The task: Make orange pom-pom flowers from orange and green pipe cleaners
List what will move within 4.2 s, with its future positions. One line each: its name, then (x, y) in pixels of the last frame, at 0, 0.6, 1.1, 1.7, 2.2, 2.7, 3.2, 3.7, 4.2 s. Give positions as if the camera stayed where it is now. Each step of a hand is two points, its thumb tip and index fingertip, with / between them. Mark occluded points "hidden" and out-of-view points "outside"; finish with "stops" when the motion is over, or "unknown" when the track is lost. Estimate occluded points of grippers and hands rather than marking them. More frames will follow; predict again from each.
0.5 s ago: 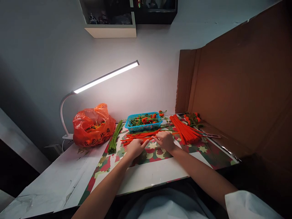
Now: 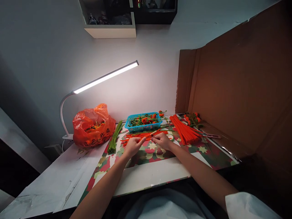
left hand: (146, 137)/(137, 144) (147, 145)/(137, 149) (147, 143)/(139, 149) (148, 137)/(141, 147) (146, 135)/(139, 144) (149, 142)/(140, 149) (145, 136)/(138, 145) (146, 144)/(136, 149) (147, 139)/(141, 148)

